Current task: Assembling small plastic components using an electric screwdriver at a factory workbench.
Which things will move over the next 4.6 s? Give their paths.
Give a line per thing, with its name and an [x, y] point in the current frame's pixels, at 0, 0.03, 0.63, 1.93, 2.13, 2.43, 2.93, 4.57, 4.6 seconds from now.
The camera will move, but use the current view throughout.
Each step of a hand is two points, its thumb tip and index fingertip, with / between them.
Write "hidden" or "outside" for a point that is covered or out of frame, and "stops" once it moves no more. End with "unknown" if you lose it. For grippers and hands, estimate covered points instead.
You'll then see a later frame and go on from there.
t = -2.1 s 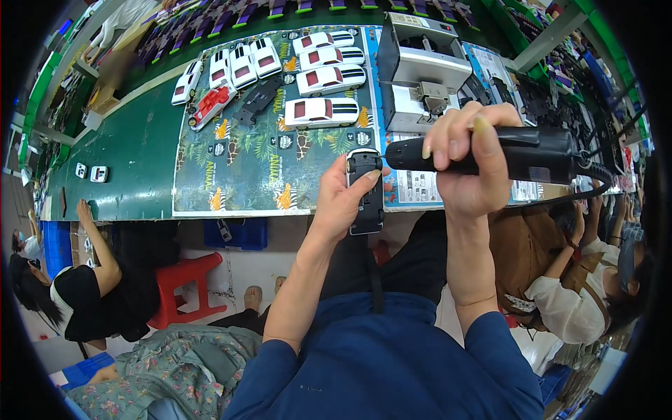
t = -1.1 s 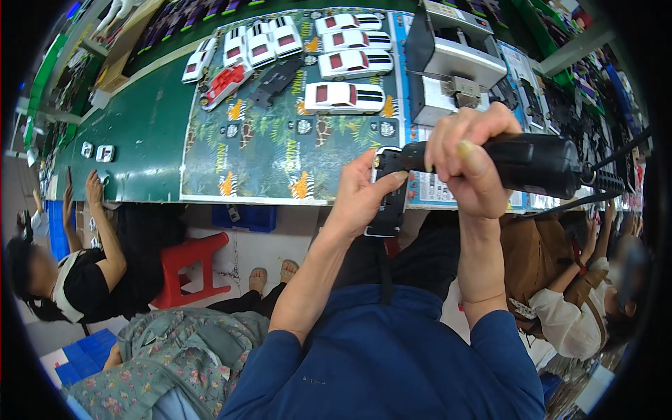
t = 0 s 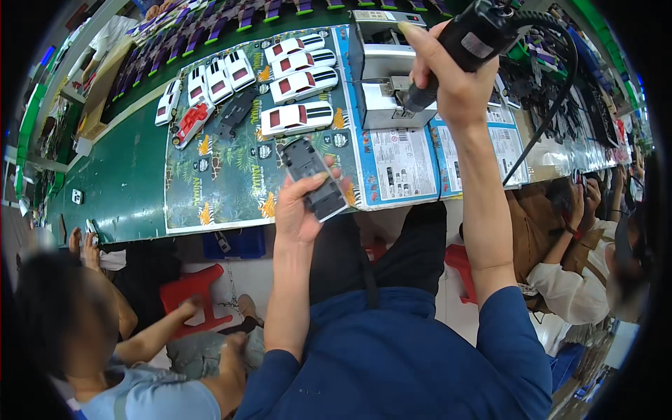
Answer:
black electric screwdriver: [462, 50] [460, 53] [450, 161] [486, 201] [479, 200] [471, 189] [534, 230] [568, 218] [570, 214]
white toy car with black underside: [314, 180] [318, 178] [338, 168] [329, 142] [283, 153] [200, 160] [83, 182] stops
white toy car with black underside: hidden hidden hidden hidden hidden hidden [454, 113] [470, 151] [456, 156]
left hand: [322, 181]/[314, 147] [325, 181]/[316, 145] [349, 175]/[340, 142] [339, 171]/[322, 128] [272, 181]/[272, 149] [176, 181]/[184, 156] [411, 171]/[413, 153] [477, 160]/[460, 136] [465, 163]/[446, 135]
right hand: [416, 43]/[426, 50] [411, 42]/[422, 49] [405, 167]/[416, 157] [541, 220]/[517, 182] [533, 219]/[509, 181] [516, 204]/[498, 169] [560, 278]/[551, 232] [607, 236]/[596, 209] [609, 230]/[597, 204]

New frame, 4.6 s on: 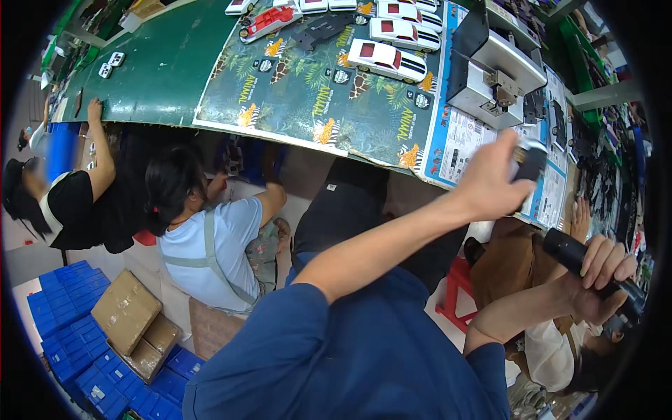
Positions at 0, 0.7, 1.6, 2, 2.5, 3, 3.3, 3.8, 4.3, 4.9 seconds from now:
black electric screwdriver: [595, 271] [578, 109] [549, 118] [525, 99] [517, 122] [551, 147] [539, 149] [555, 167] [583, 186] [582, 113]
white toy car with black underside: [526, 170] [422, 130] [423, 136] [415, 130] [424, 146] [412, 127] [410, 125] [417, 124] [419, 119] [410, 113]
left hand: [524, 181]/[517, 148] [432, 124]/[433, 111] [437, 138]/[438, 122] [433, 135]/[435, 122] [451, 149]/[450, 136] [431, 105]/[433, 104] [427, 122]/[431, 106] [431, 117]/[433, 102] [439, 131]/[444, 107] [415, 132]/[417, 97]
right hand: [618, 301]/[617, 275] [576, 75]/[573, 76] [536, 87]/[535, 84] [515, 77]/[512, 87] [535, 122]/[530, 120] [601, 168]/[589, 164] [591, 164]/[573, 159] [593, 176]/[578, 171] [620, 210]/[612, 184] [568, 75]/[573, 82]

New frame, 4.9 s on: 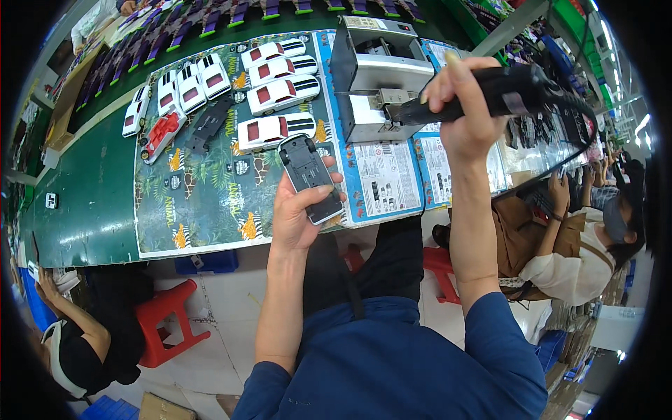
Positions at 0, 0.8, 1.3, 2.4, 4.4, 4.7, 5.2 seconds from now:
black electric screwdriver: [478, 97] [435, 174] [412, 155] [448, 176] [460, 82] [450, 146] [410, 147]
white toy car with black underside: [311, 180] [316, 203] [305, 188] [113, 238] [64, 228] stops
white toy car with black underside: hidden hidden hidden hidden [325, 192] [323, 204] [313, 204]
left hand: [325, 190]/[315, 153] [324, 177]/[313, 148] [319, 170]/[314, 143] [192, 231]/[149, 186] [322, 170]/[329, 164] [339, 174]/[340, 164] [342, 179]/[342, 167]
right hand: [449, 65]/[457, 68] [404, 136]/[401, 149] [344, 159]/[362, 158] [478, 180]/[456, 155] [463, 59]/[443, 65] [481, 113]/[445, 104] [347, 142]/[374, 132]

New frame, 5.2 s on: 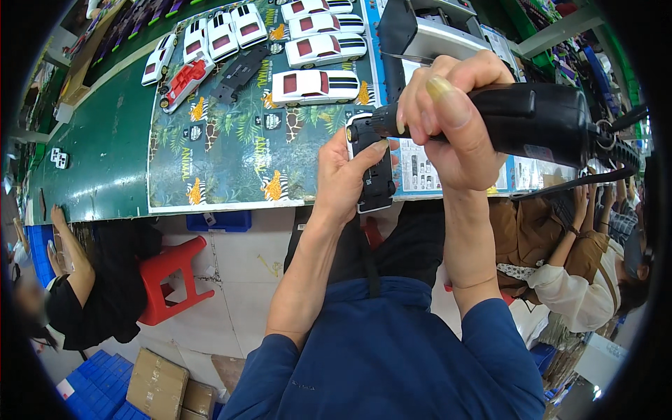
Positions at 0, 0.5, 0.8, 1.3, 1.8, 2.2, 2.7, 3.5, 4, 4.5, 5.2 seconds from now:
black electric screwdriver: [488, 118] [512, 127] [560, 102] [527, 85] [489, 150] [457, 145] [526, 194] [537, 202] [586, 227] [583, 239] [567, 140]
white toy car with black underside: [371, 163] [381, 161] [358, 151] [353, 145] [347, 146] [337, 143] [279, 141] [53, 160] stops
left hand: [384, 145]/[384, 132] [382, 138]/[381, 128] [363, 152]/[355, 113] [356, 147]/[346, 111] [358, 144]/[349, 108] [354, 145]/[352, 114] [337, 165]/[307, 101] [280, 198]/[255, 171] [518, 82]/[510, 64] [507, 81]/[494, 58] [399, 97]/[393, 73]
right hand: [421, 97]/[448, 95] [479, 100]/[480, 91] [555, 56]/[554, 68] [511, 34]/[510, 49] [461, 136]/[450, 133] [422, 148]/[433, 139] [539, 212]/[522, 173] [545, 210]/[533, 173] [568, 250]/[566, 215] [584, 261]/[585, 227] [584, 125]/[574, 117]

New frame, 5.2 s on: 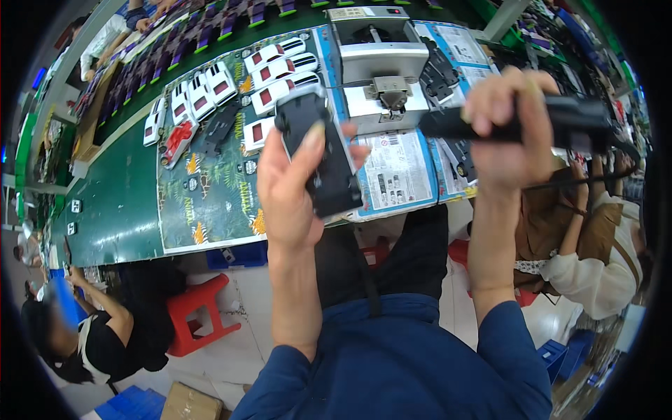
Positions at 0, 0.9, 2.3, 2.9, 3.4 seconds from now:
black electric screwdriver: [514, 122] [459, 145] [483, 76] [453, 150] [394, 158]
white toy car with black underside: [318, 153] [341, 193] [323, 181] [316, 176] [316, 177]
left hand: [331, 131]/[330, 109] [362, 177]/[358, 161] [340, 191]/[327, 152] [331, 184]/[314, 149] [332, 174]/[323, 148]
right hand: [531, 97]/[517, 93] [465, 110]/[458, 112] [448, 37]/[454, 46] [449, 131]/[430, 130] [337, 179]/[349, 167]

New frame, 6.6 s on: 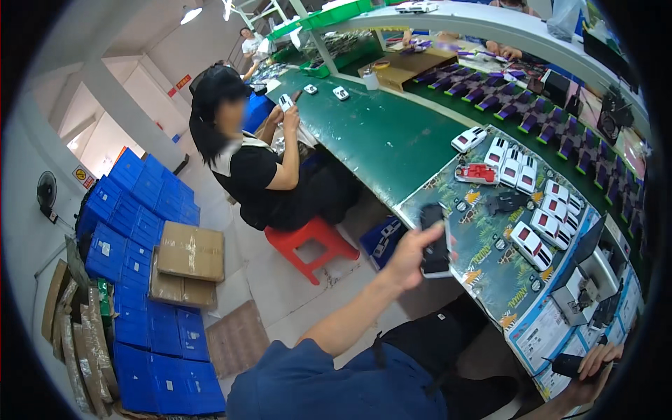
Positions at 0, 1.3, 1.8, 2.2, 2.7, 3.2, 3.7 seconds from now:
black electric screwdriver: [586, 366] [610, 309] [610, 300] [593, 305] [569, 292] [565, 282] [545, 264]
white toy car with black underside: [434, 240] [493, 287] [491, 289] [492, 292] [495, 295] [494, 297] [460, 304]
left hand: [437, 226]/[443, 229] [504, 285]/[506, 277] [502, 284]/[504, 278] [506, 288]/[508, 280] [509, 294]/[514, 286] [508, 296]/[514, 287] [489, 279]/[494, 265]

